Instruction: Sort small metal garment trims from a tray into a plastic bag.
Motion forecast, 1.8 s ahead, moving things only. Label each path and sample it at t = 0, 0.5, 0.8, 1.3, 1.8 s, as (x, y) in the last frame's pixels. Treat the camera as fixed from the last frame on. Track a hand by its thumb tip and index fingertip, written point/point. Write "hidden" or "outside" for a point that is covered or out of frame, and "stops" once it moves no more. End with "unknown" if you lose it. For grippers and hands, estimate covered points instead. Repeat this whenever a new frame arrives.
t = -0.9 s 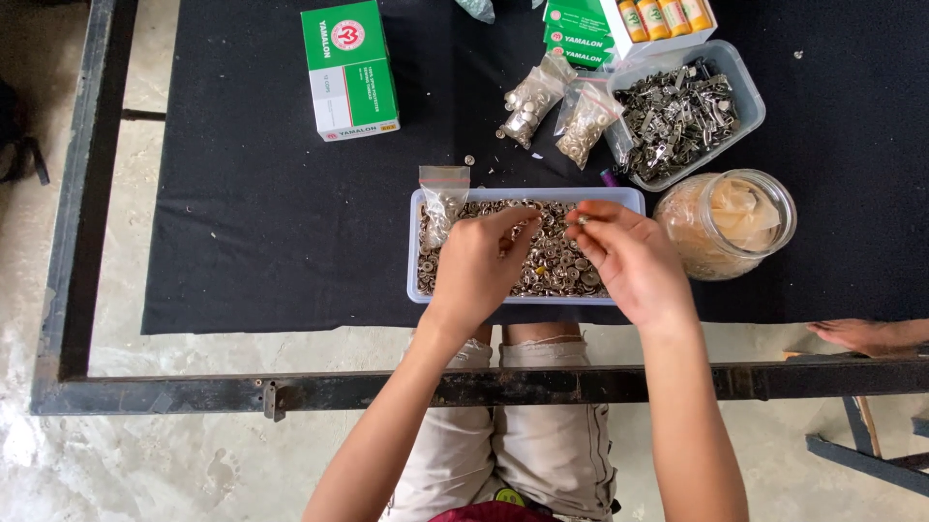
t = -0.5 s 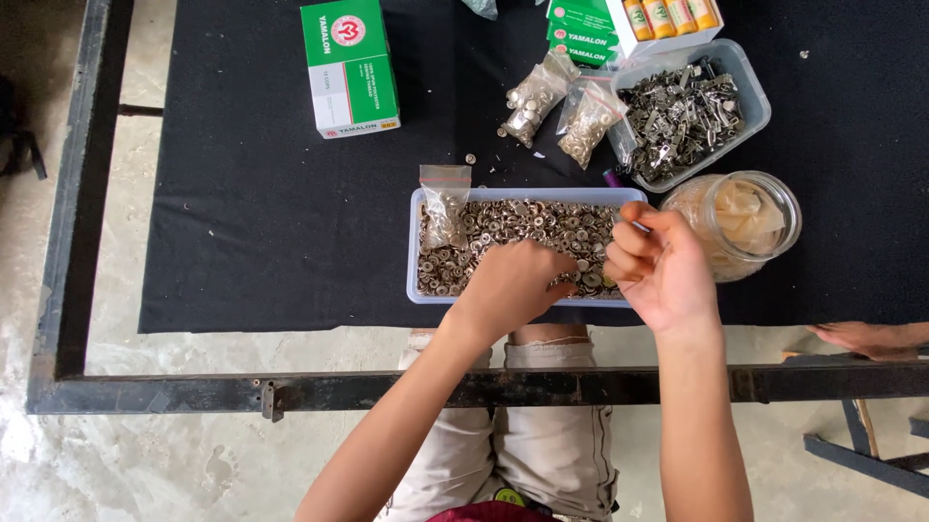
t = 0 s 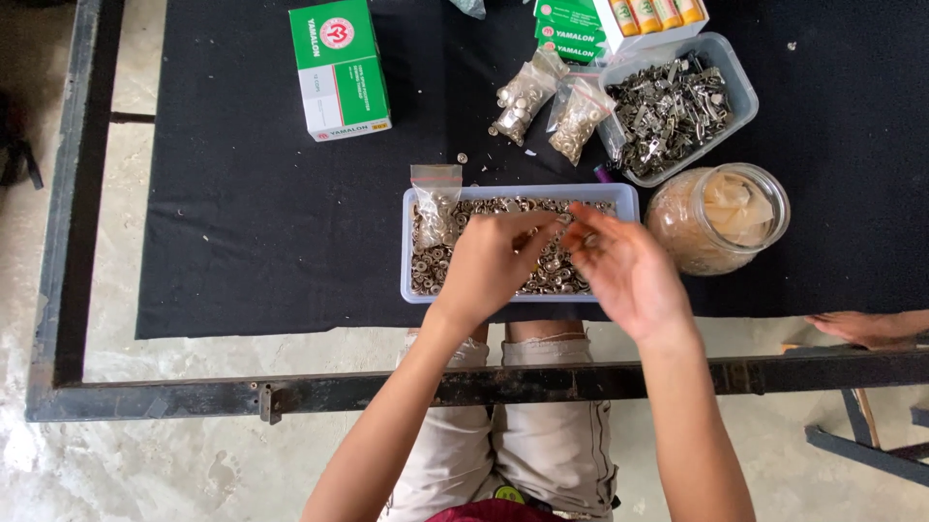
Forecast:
handful of small metal snap trims: (592, 242) (643, 256) (609, 259) (613, 255) (588, 250)
left hand: (551, 235)/(564, 221) (553, 274)/(556, 257) (552, 251)/(558, 246) (552, 217)/(553, 212) (534, 253)/(533, 244)
right hand: (607, 220)/(577, 204) (655, 213)/(637, 215) (604, 239)/(578, 237) (616, 210)/(604, 202) (573, 245)/(571, 237)

